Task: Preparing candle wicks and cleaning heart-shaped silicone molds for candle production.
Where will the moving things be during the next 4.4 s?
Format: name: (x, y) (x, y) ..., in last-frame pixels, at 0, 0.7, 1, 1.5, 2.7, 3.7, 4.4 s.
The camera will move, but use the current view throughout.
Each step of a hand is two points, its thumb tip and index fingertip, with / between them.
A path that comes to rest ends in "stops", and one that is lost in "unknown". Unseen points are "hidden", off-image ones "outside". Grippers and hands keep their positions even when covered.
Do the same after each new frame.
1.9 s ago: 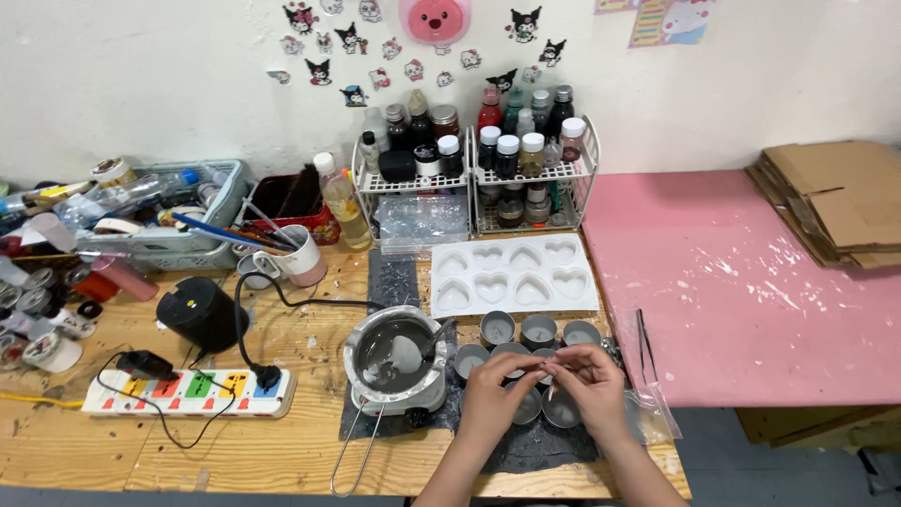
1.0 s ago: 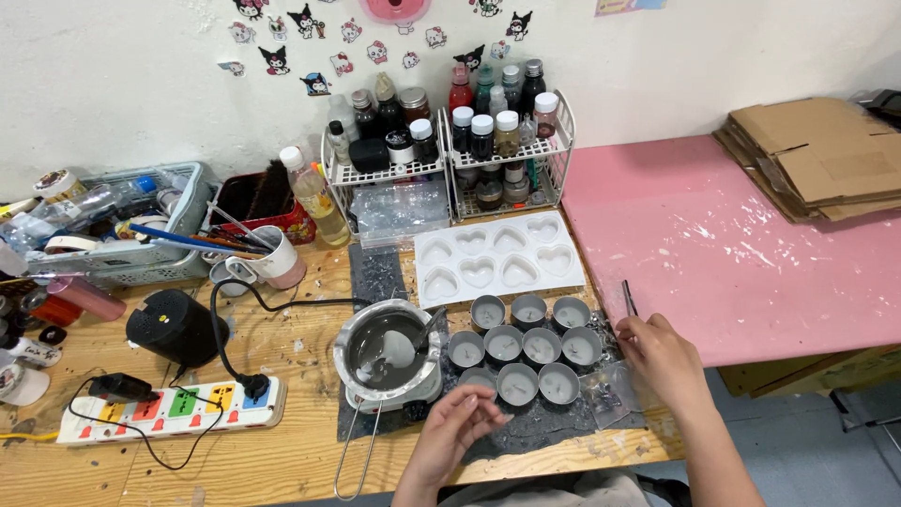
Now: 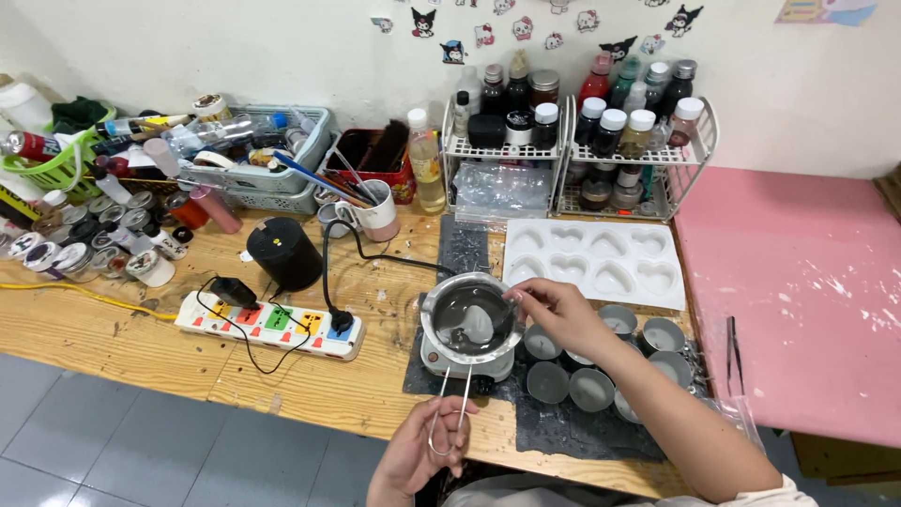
left hand: (435, 398)/(474, 410) (483, 380)/(499, 400) (484, 385)/(497, 401) (486, 386)/(496, 402) (438, 390)/(422, 362) (436, 388)/(421, 362) (441, 399)/(423, 365)
right hand: (518, 300)/(507, 298) (526, 304)/(520, 300) (530, 291)/(520, 299) (527, 296)/(519, 289) (508, 333)/(506, 323) (523, 323)/(520, 312) (547, 283)/(536, 283)

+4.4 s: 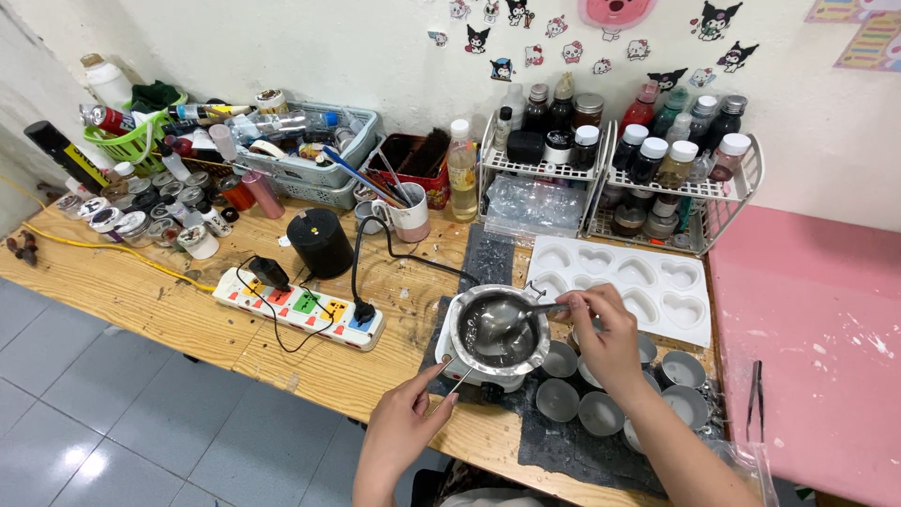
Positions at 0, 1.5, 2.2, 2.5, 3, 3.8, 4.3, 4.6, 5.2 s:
metal spoon: (532, 313) (534, 323) (534, 344) (532, 355) (539, 334) (537, 324) (539, 318) (542, 319) (526, 330)
right hand: (572, 301)/(560, 299) (545, 319)/(540, 314) (555, 359)/(550, 352) (547, 374)/(541, 361) (558, 319)/(549, 319) (551, 323)/(545, 319) (570, 306)/(557, 307) (563, 323)/(560, 318) (536, 339)/(537, 331)

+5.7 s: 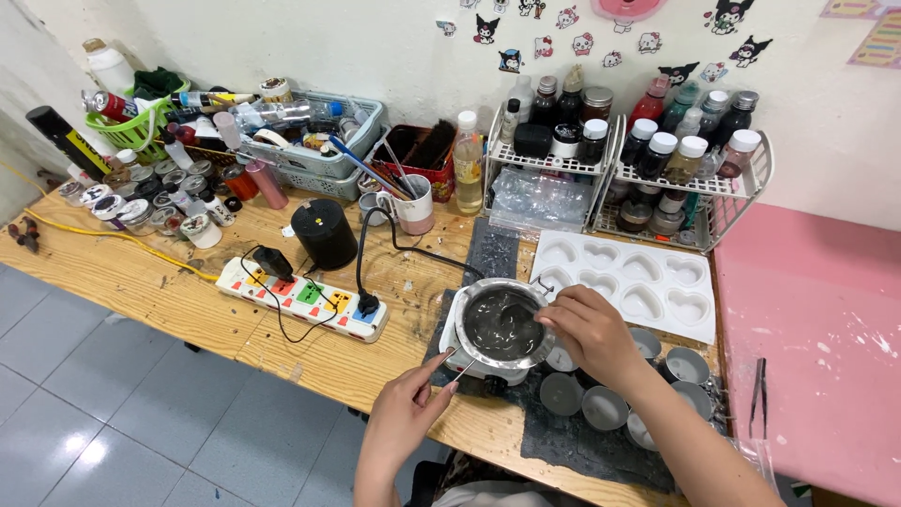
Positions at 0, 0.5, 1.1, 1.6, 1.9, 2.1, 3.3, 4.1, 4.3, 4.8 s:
steel melting pot with wire handle: (504, 325) (503, 325) (503, 324) (499, 322) (498, 321) (494, 321) (484, 311) stops
metal spoon: (531, 315) (531, 310) (518, 302) (519, 309) (508, 297) (502, 299) (510, 295) (510, 294) (517, 306) (518, 314)
left hand: (453, 389)/(443, 354) (455, 389)/(443, 356) (451, 386)/(440, 354) (448, 385)/(437, 358) (448, 382)/(465, 379) (435, 355)/(488, 398) (459, 366)/(469, 400) (462, 366)/(473, 401) stops
right hand: (543, 321)/(543, 315) (540, 314)/(541, 309) (548, 310)/(524, 303) (539, 329)/(527, 314) (519, 305)/(514, 297) (538, 306)/(503, 302) (549, 306)/(516, 297) (550, 307)/(514, 294) (548, 318)/(523, 307) (550, 329)/(526, 319)

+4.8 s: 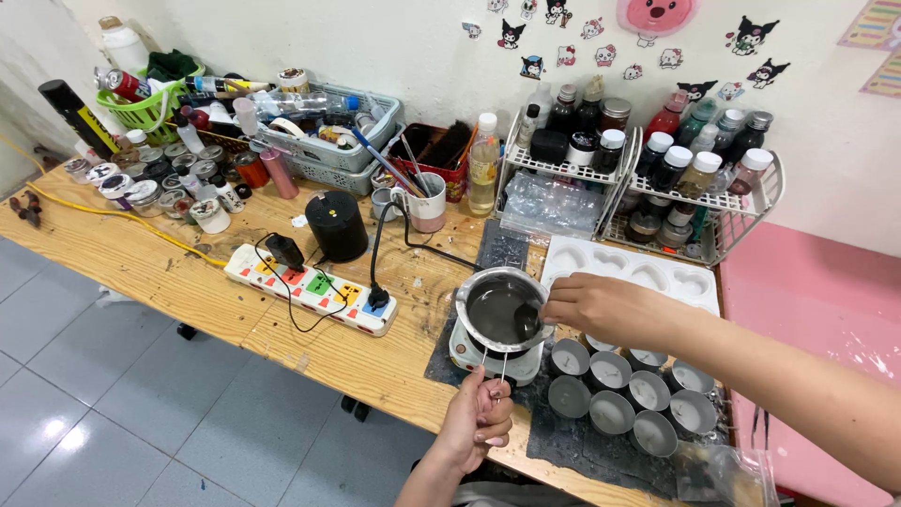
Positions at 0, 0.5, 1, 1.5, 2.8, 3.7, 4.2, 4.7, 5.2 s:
metal spoon: (539, 311) (539, 304) (513, 291) (489, 295) (494, 293) (509, 316) (514, 279) (508, 302) (498, 309)
left hand: (480, 364)/(491, 399) (479, 366)/(494, 398) (493, 368)/(518, 399) (495, 364)/(515, 399) (494, 369)/(513, 402) (477, 352)/(492, 387) (432, 322)/(451, 315) (434, 317)/(448, 312) (430, 315)/(446, 308)
right hand: (571, 327)/(547, 317) (570, 326)/(548, 310) (516, 281)/(526, 279) (485, 285)/(485, 278) (496, 289)/(493, 280) (529, 313)/(512, 309) (514, 268)/(515, 262) (511, 300)/(505, 291) (509, 314)/(501, 309)

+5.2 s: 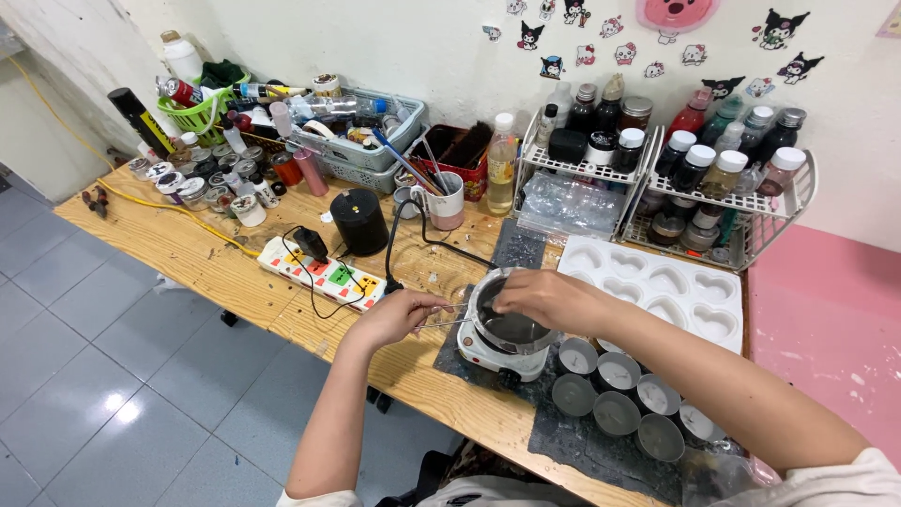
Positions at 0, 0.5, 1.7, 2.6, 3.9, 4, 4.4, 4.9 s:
metal spoon: (496, 307) (511, 289) (546, 292) (553, 310) (551, 303) (555, 315) (556, 316) (544, 292)
left hand: (434, 312)/(451, 305) (435, 313)/(452, 306) (444, 335)/(455, 334) (538, 384)/(549, 393) (574, 385)/(582, 392) (577, 384)/(586, 393) (577, 384)/(586, 394) (544, 378)/(568, 399)
right hand: (506, 312)/(498, 308) (511, 284)/(510, 276) (558, 283)/(557, 281) (569, 303)/(561, 305) (569, 311)/(560, 303) (573, 308)/(564, 309) (591, 305)/(575, 307) (575, 314)/(546, 297)

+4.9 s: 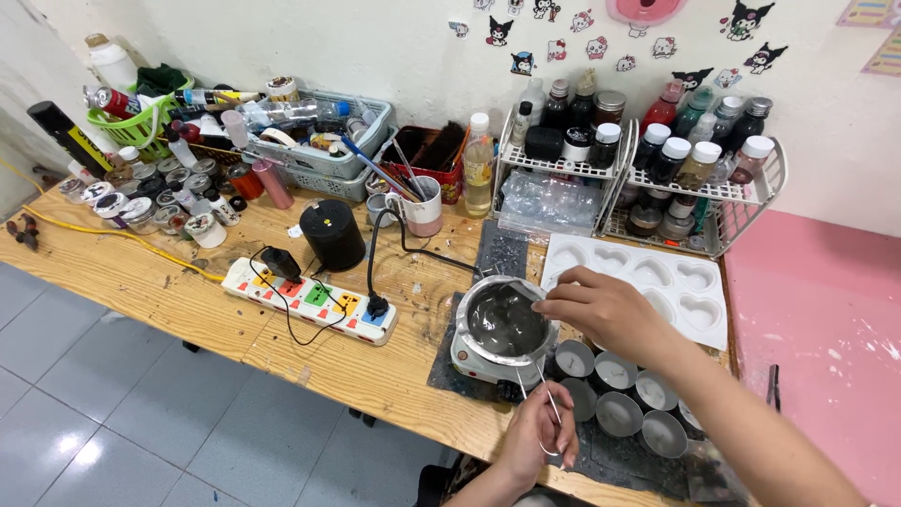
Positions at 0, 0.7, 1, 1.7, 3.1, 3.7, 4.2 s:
metal spoon: (536, 300) (541, 306) (551, 304) (569, 326) (546, 299) (562, 269) (584, 273)
left hand: (540, 386)/(565, 405) (545, 389)/(559, 412) (542, 389)/(553, 413) (538, 391)/(550, 412) (523, 390)/(527, 412) (479, 370)/(478, 398) (461, 358)/(461, 391)
right hand: (570, 321)/(539, 306) (581, 330)/(550, 315) (577, 329)/(567, 311) (601, 359)/(585, 339) (587, 315)/(555, 306) (608, 269)/(593, 265) (636, 284)/(621, 280)

